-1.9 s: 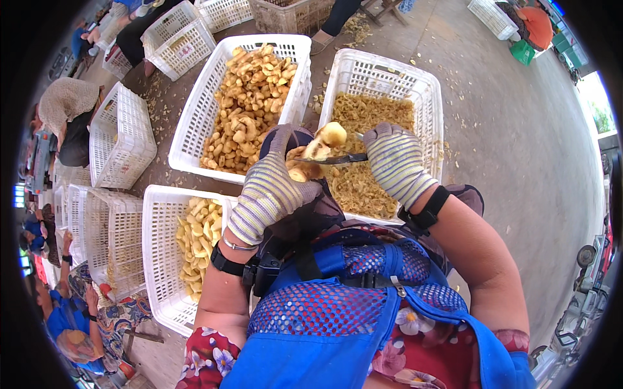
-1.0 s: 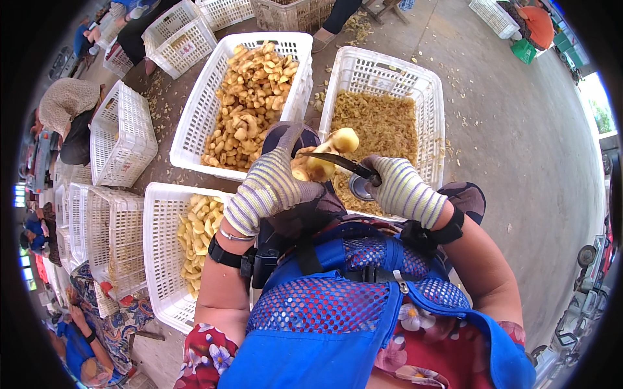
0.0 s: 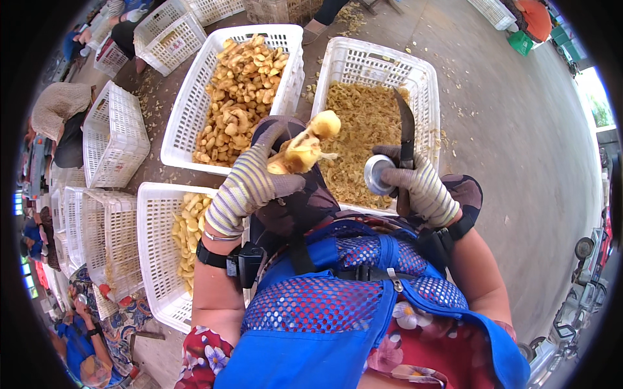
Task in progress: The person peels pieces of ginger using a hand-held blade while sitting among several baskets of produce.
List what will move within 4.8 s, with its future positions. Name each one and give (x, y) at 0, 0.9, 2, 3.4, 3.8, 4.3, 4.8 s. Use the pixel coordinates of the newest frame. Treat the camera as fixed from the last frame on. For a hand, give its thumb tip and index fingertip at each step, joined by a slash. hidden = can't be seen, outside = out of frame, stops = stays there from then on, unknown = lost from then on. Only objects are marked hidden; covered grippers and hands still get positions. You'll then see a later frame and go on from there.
knobby ginger piece: (304, 148) (300, 153) (311, 144) (308, 140) (316, 151) (317, 156) (315, 151)
dark curved knife: (407, 139) (396, 135) (335, 170) (330, 145) (340, 159) (344, 165) (340, 156)
round metal scraper: (379, 174) (379, 156) hidden hidden hidden hidden hidden
left hand: (306, 185)/(291, 130) (300, 185)/(288, 136) (311, 184)/(300, 130) (315, 183)/(283, 126) (322, 192)/(290, 127) (318, 194)/(290, 135) (312, 186)/(291, 127)
right hand: (389, 179)/(382, 159) (388, 151)/(386, 152) (368, 185)/(369, 162) (357, 151)/(363, 142) (360, 168)/(368, 158) (364, 180)/(372, 171) (349, 176)/(356, 161)

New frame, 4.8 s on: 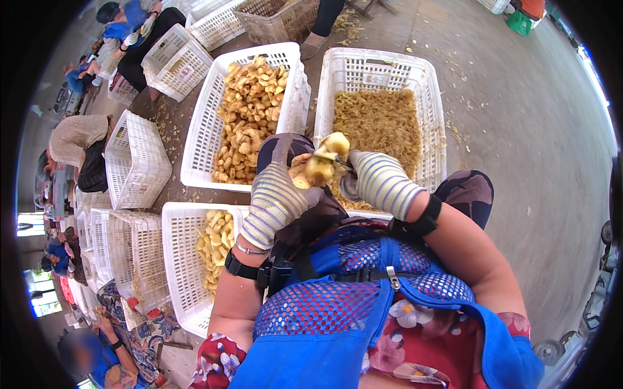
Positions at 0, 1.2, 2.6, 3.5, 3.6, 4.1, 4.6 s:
knobby ginger piece: (319, 162) (317, 167) (311, 160) (314, 162) (310, 160) (290, 151) (288, 152)
dark curved knife: (344, 165) (335, 184) (337, 167) (332, 160) (341, 161) (327, 163) (321, 161)
left hand: (319, 196)/(295, 142) (328, 201)/(299, 155) (311, 199)/(290, 151) (320, 202)/(290, 140) (316, 201)/(287, 146) (291, 191)/(280, 146) (294, 192)/(285, 144)
right hand: (354, 183)/(360, 168) (372, 202)/(374, 194) (354, 207)/(367, 200) (350, 187)/(363, 171) (355, 188)/(366, 177) (353, 186)/(362, 178) (351, 176)/(356, 167)

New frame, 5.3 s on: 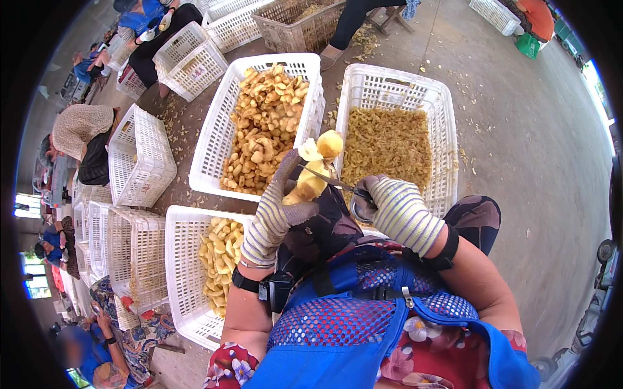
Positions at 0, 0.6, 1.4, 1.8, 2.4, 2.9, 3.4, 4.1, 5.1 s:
knobby ginger piece: (314, 171) (312, 169) (315, 176) (308, 178) (306, 178) (315, 183) (302, 175) (296, 175) (296, 172)
dark curved knife: (339, 184) (334, 168) (359, 170) (350, 172) (346, 167) (346, 180) (331, 192) (322, 177) (320, 167)
round metal scraper: (361, 208) (355, 185) (376, 215) (368, 213) (370, 205) (365, 222) (356, 210) (345, 192) (339, 189)
left hand: (319, 214)/(302, 161) (321, 215)/(306, 160) (317, 225)/(307, 171) (308, 222)/(299, 162) (308, 223)/(297, 165) (311, 231)/(298, 166) (305, 222)/(297, 162) (309, 224)/(297, 166) (307, 216)/(309, 181)
right hand: (362, 206)/(373, 200) (365, 185)/(369, 176) (374, 208)/(376, 199) (365, 205)/(367, 199) (368, 194)/(368, 187) (355, 216)/(358, 210) (356, 215)/(367, 204) (355, 186)/(355, 181) (344, 182)/(347, 176)

